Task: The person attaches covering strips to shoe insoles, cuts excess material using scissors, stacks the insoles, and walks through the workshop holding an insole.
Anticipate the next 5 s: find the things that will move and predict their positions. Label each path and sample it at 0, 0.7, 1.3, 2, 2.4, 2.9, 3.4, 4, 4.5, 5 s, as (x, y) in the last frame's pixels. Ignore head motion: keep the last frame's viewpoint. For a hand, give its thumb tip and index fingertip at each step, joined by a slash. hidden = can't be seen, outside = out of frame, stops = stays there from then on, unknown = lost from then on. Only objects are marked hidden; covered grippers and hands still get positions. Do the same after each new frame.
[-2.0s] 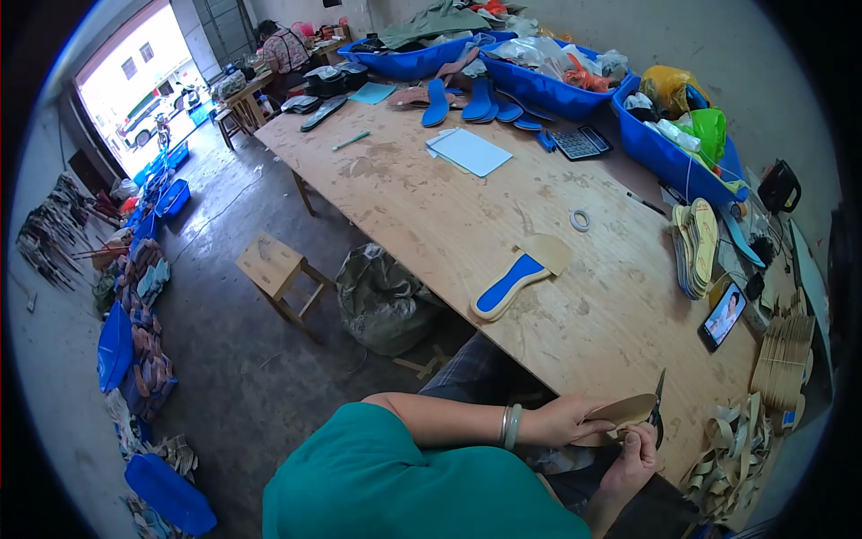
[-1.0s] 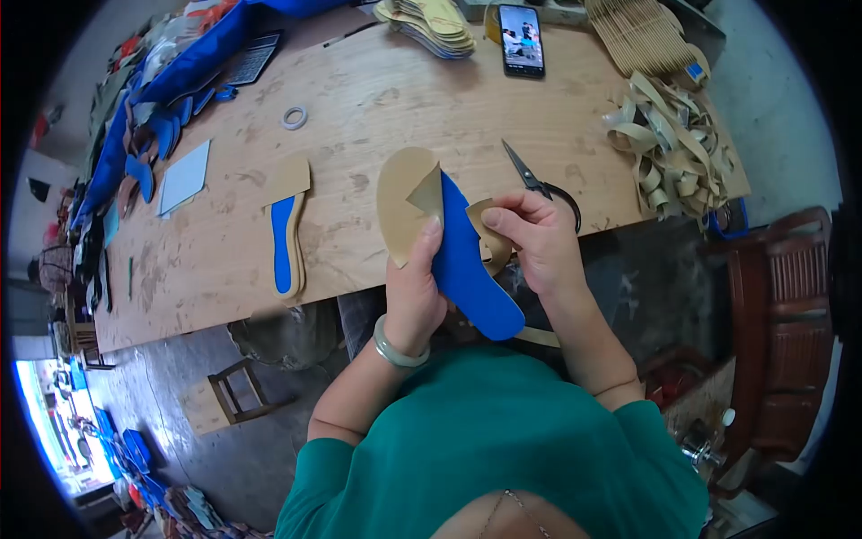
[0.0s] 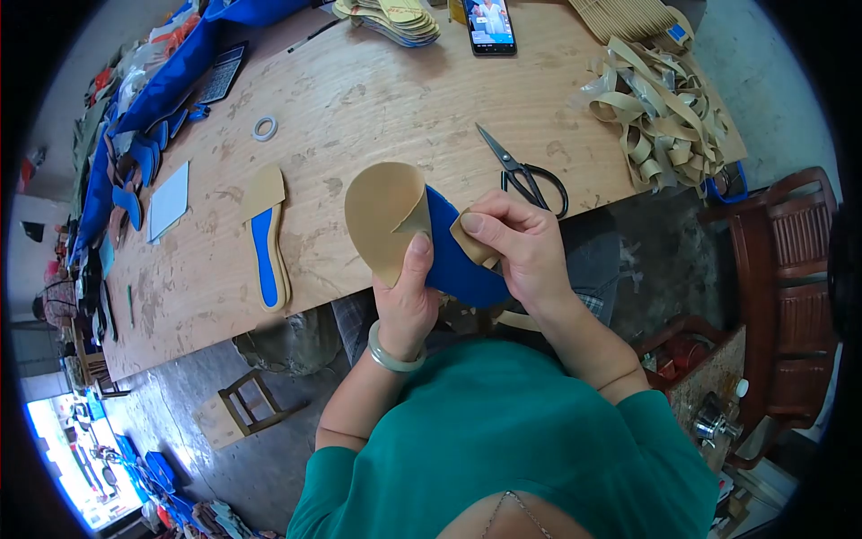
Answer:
blue insole with tan toe cover: (420, 239) (426, 247) (443, 251) (476, 340) (476, 332) (481, 340) (406, 285) (391, 291) (383, 317) (337, 288)
long tan covering strip: (473, 243) (475, 256) (498, 270) (491, 263) (494, 284) (493, 278) hidden hidden (437, 285) (443, 303)
left hand: (415, 238)/(407, 202) (424, 250)/(426, 213) (442, 240)/(451, 213) (493, 334)/(502, 334) (502, 344)/(524, 366) (492, 335)/(518, 347) (431, 302)/(419, 265) (401, 309)/(383, 273) (390, 316)/(395, 282) (318, 271)/(322, 241)
right hand: (471, 219)/(465, 221) (469, 236)/(468, 233) (481, 252)/(469, 241) (511, 306)/(511, 280) (514, 325)/(524, 290) (523, 317)/(528, 299) (469, 248)/(470, 243) (436, 268)/(432, 262) (436, 299)/(424, 279) (438, 276)/(430, 270)

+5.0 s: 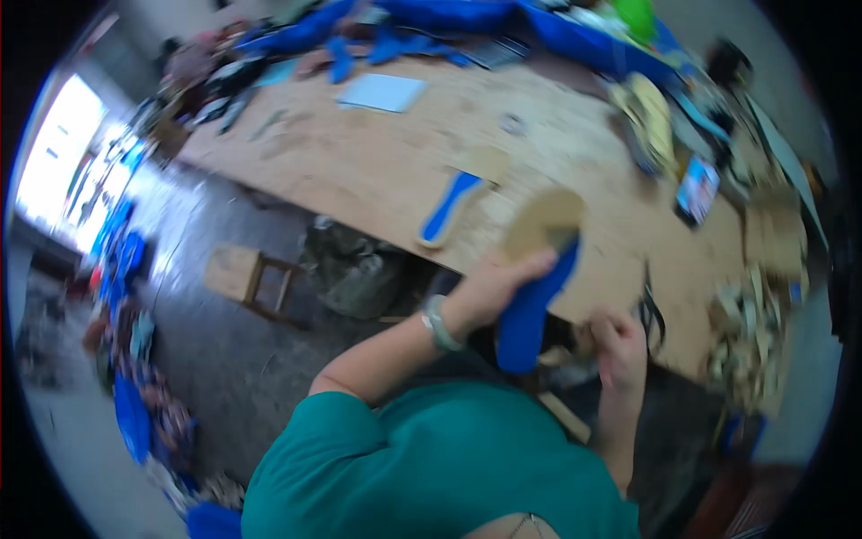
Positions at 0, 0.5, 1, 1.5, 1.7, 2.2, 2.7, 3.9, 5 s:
blue insole with tan toe cover: (539, 276) (565, 281) (568, 283) (566, 288) (563, 292) (493, 376) (398, 468) (498, 472) (457, 419)
long tan covering strip: (579, 344) (597, 313) (594, 311) (595, 315) (585, 329) (513, 468) hidden (511, 503) (483, 442)
left hand: (545, 256)/(553, 241) (571, 266)/(579, 259) (573, 281)/(579, 262) (569, 287)/(577, 264) (567, 301)/(578, 279) (502, 397)/(521, 350) (406, 485)/(411, 458) (512, 484)/(521, 457) (474, 432)/(473, 394)
right hand: (593, 325)/(589, 318) (608, 287)/(605, 279) (604, 290)/(597, 284) (605, 294)/(600, 292) (596, 302)/(597, 298) (535, 374)/(534, 364) (432, 471)/(436, 458) (533, 462)/(534, 451) (486, 396)/(478, 385)

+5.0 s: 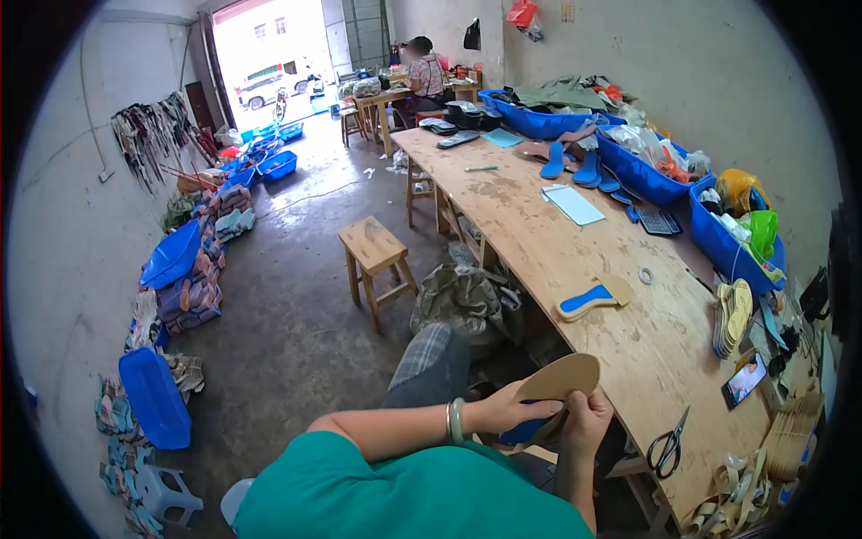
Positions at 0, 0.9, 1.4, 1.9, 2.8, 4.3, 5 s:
blue insole with tan toe cover: (547, 398) (464, 224) (214, 109) (190, 120) (234, 117) (282, 86) (290, 83)
long tan covering strip: (547, 431) (494, 292) (287, 166) (266, 142) (269, 134) (295, 99) (302, 89)
left hand: (556, 409)/(566, 388) (467, 216)/(486, 227) (202, 109)/(223, 107) (181, 117)/(192, 120) (236, 116)/(240, 117) (282, 86)/(284, 85) (291, 83)/(292, 84)
right hand: (575, 391)/(573, 382) (486, 300)/(481, 301) (375, 233)/(374, 241) (333, 167)/(333, 172) (285, 124)/(284, 127) (301, 94)/(301, 96) (305, 89)/(305, 90)

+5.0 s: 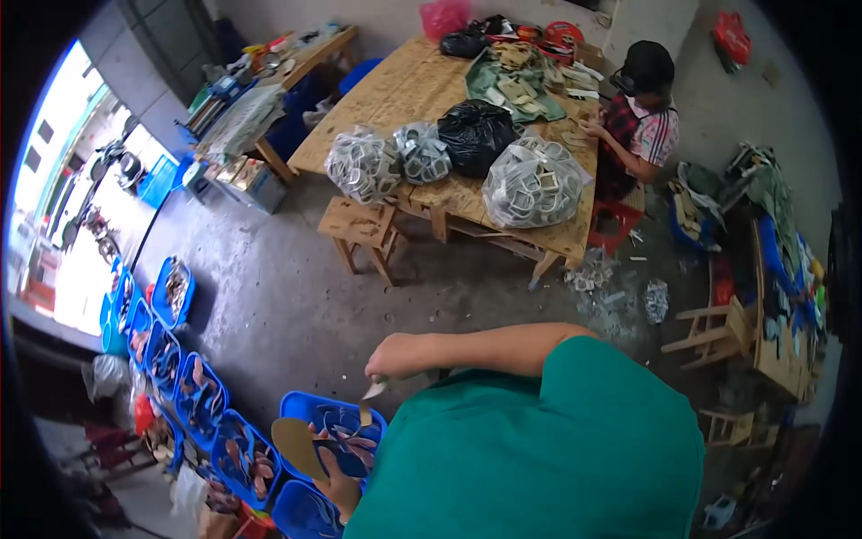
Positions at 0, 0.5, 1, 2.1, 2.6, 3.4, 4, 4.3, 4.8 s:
blue insole with tan toe cover: (318, 451) (265, 313) (243, 276) (276, 234) (259, 247) (256, 251) (282, 245) (252, 269) (191, 292)
long tan covering strip: (373, 392) (299, 322) (267, 294) hidden hidden hidden hidden hidden hidden
left hand: (326, 448)/(315, 431) (266, 325)/(270, 309) (240, 289)/(250, 273) (274, 247)/(287, 221) (261, 251)/(268, 229) (252, 265)/(259, 242) (275, 255)/(287, 234) (255, 273)/(261, 245) (193, 295)/(192, 272)
right hand: (392, 378)/(381, 377) (315, 320)/(311, 317) (271, 294)/(273, 292) (304, 259)/(307, 260) (295, 260)/(293, 262) (274, 265)/(275, 268) (308, 266)/(307, 268) (292, 276)/(289, 278) (240, 293)/(237, 291)

